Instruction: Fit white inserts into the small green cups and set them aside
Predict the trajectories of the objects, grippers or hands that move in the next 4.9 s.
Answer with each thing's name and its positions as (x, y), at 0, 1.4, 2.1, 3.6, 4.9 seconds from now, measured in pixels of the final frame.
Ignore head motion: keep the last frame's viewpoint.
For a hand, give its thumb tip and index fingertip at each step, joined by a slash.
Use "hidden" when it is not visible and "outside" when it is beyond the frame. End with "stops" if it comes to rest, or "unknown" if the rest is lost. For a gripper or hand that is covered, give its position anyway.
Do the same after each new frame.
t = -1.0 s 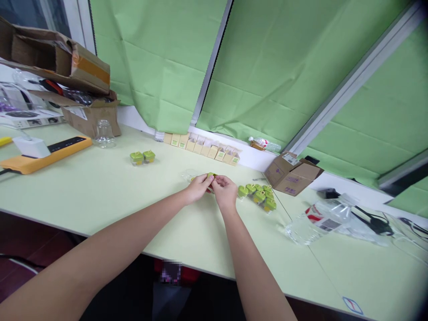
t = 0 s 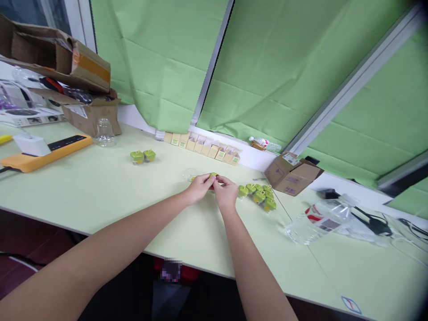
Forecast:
left hand: (216, 177)/(220, 180) (210, 174)/(208, 176) (212, 173)/(209, 176) (211, 175)/(209, 178) (210, 172)/(206, 175)

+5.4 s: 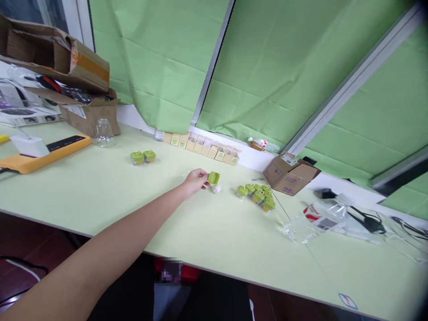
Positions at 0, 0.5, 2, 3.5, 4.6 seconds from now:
white insert: (216, 189) (216, 189) (217, 179) stops

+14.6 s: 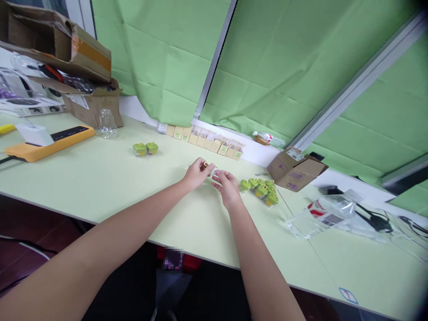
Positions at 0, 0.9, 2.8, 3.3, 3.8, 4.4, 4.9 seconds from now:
small green cup lid: (208, 168) (208, 169) (206, 169) (206, 169) (211, 170) (217, 172) (222, 173)
small clear plastic cup: hidden hidden hidden hidden (187, 169) (197, 173) (205, 176)
left hand: (213, 165)/(208, 167) (213, 168)/(207, 169) (213, 165)/(205, 168) (212, 165)/(205, 168) (218, 173)/(211, 168) (210, 165)/(210, 155) (210, 185)/(212, 170)

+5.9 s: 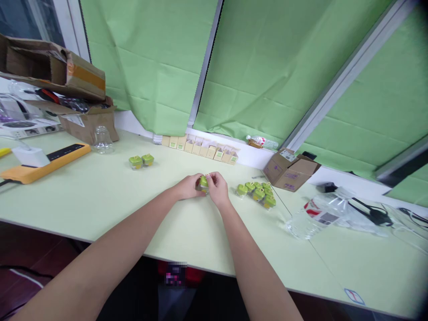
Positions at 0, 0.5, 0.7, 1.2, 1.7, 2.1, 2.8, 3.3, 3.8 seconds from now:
small green cup lid: (203, 182) (202, 185) (202, 184) (228, 199) (250, 195) stops
small clear plastic cup: (202, 187) (202, 189) (202, 189) (229, 206) (250, 201) stops
small cup with green lid: (148, 160) (148, 160) (148, 160) (148, 160) (148, 160) (145, 160) (209, 185) (205, 176) (210, 178)
left hand: (205, 195)/(206, 183) (204, 195)/(206, 185) (206, 193)/(208, 182) (199, 189)/(204, 174) (194, 178)/(200, 167) (159, 163)/(153, 156) (209, 180)/(213, 178) (206, 169)/(207, 168) (210, 185)/(215, 170)
right hand: (208, 176)/(208, 178) (205, 179)/(205, 182) (205, 180)/(204, 182) (231, 195)/(233, 197) (257, 191)/(256, 188) (219, 179)/(216, 181) (203, 188)/(205, 180) (213, 176)/(211, 176) (213, 176)/(215, 175)

